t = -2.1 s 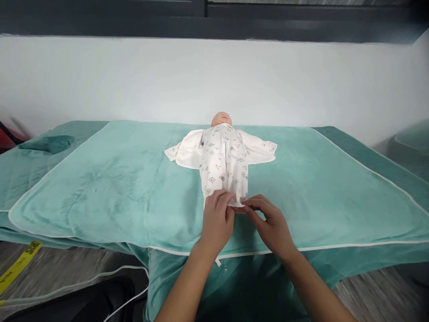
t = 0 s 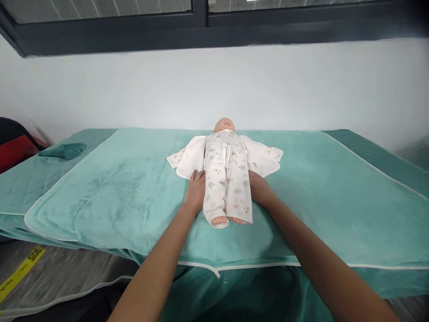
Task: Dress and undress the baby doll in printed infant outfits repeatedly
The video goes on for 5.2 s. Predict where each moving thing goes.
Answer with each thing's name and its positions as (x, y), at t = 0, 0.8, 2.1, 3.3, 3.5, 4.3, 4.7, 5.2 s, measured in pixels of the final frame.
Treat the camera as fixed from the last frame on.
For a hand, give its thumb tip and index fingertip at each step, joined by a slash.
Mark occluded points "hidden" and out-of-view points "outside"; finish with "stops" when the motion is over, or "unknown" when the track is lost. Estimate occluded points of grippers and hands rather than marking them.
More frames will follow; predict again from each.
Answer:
cream printed baby shirt: (197, 154) (197, 156) (213, 152) stops
left hand: (211, 185)/(216, 178) (192, 176)/(195, 173) (179, 168)/(179, 171) stops
right hand: (240, 184)/(232, 182) (261, 170)/(259, 167) (227, 135)/(228, 133) (235, 141)/(238, 142) (239, 141)/(238, 141) (237, 138)/(237, 140) (246, 149)/(247, 149) (242, 150)/(252, 151)

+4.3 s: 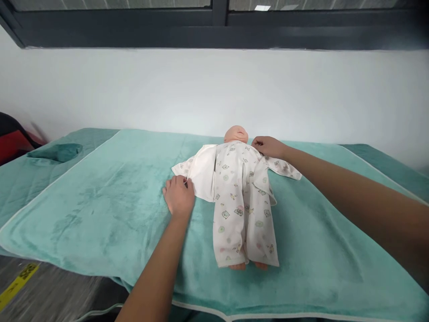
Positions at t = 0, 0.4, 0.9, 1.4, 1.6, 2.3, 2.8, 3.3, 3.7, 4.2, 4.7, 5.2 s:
cream printed baby shirt: (229, 165) (229, 165) (230, 165) (232, 166) (231, 166) (231, 163) (232, 165) (237, 160) (240, 170) stops
left hand: (188, 180)/(187, 184) (188, 180)/(187, 184) (188, 181)/(187, 183) (188, 181)/(187, 183) (188, 180)/(187, 183) (201, 169)/(201, 172) (250, 183)/(247, 189) (257, 179)/(253, 187) (233, 138)/(235, 144) (235, 137)/(235, 139) stops
right hand: (254, 149)/(253, 151) (265, 162)/(266, 162) (259, 162)/(272, 165) (252, 144)/(257, 144) (244, 149)/(244, 150) (236, 173)/(232, 160) (227, 149)/(229, 143) (245, 140)/(241, 137) (237, 143)/(247, 145) (245, 137)/(243, 140) (241, 138)/(240, 140) (238, 142)/(235, 144)

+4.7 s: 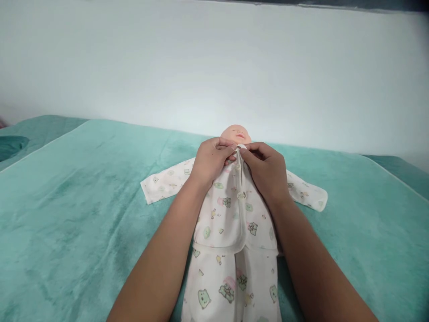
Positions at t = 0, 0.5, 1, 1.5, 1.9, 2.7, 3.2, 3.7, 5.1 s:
left hand: (236, 148)/(236, 149) (236, 150)/(236, 147) (229, 152)/(233, 148) (238, 155)/(236, 152) (228, 158)/(233, 154) (227, 157)/(234, 154) (236, 155)/(236, 159) (232, 150)/(230, 159) (237, 178)/(235, 181)
right hand: (243, 151)/(241, 153) (238, 157)/(232, 159) (234, 159)/(239, 150) (242, 157)/(239, 157) (237, 159)/(235, 154) (241, 162)/(237, 156) (240, 160)/(239, 155) (245, 156)/(245, 157) (241, 181)/(241, 175)

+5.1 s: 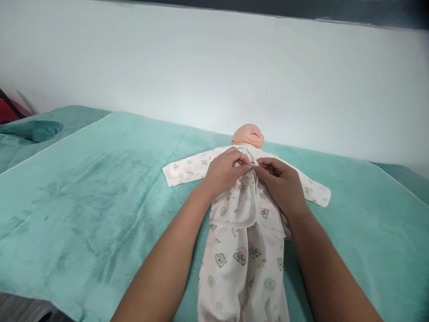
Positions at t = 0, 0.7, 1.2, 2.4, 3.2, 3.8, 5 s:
cream printed baby shirt: (248, 190) (251, 189) (254, 189) (264, 187) stops
left hand: (252, 166)/(249, 169) (254, 167)/(250, 173) (248, 168)/(246, 167) (258, 184)/(253, 189) (258, 185)/(248, 192) (258, 186)/(248, 194) (239, 175)/(260, 168)
right hand: (254, 168)/(254, 164) (251, 177)/(252, 168) (256, 168)/(256, 161) (265, 183)/(268, 189) (258, 197)/(259, 189) (258, 197)/(258, 188) (262, 178)/(262, 180)

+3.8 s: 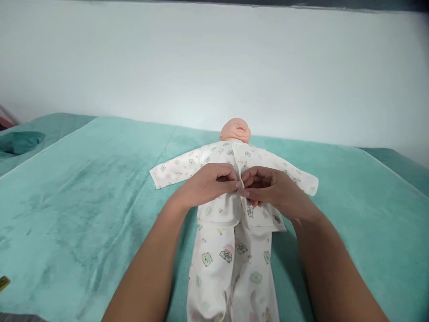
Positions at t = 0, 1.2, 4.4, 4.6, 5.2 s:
left hand: (240, 183)/(232, 192) (223, 173)/(243, 164) unknown
right hand: (241, 194)/(242, 184) (244, 174)/(246, 176) outside unknown

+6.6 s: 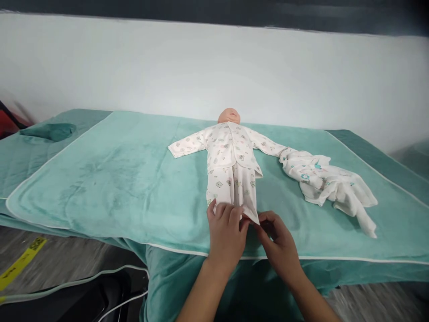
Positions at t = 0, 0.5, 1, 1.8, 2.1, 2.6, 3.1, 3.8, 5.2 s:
left hand: (243, 217)/(245, 213) (209, 181)/(207, 175) (218, 148)/(214, 141) (214, 132)/(214, 127) (221, 123)/(231, 118) (221, 124)/(230, 117) (226, 125)/(230, 126) (229, 128)/(230, 129) (232, 141)/(232, 141)
right hand: (257, 224)/(256, 221) (271, 169)/(269, 171) (251, 141)/(248, 141) (248, 133)/(248, 133) (224, 122)/(228, 123) (231, 120)/(231, 122) (232, 119)/(232, 120) (233, 121)/(233, 123) (236, 140)/(237, 141)

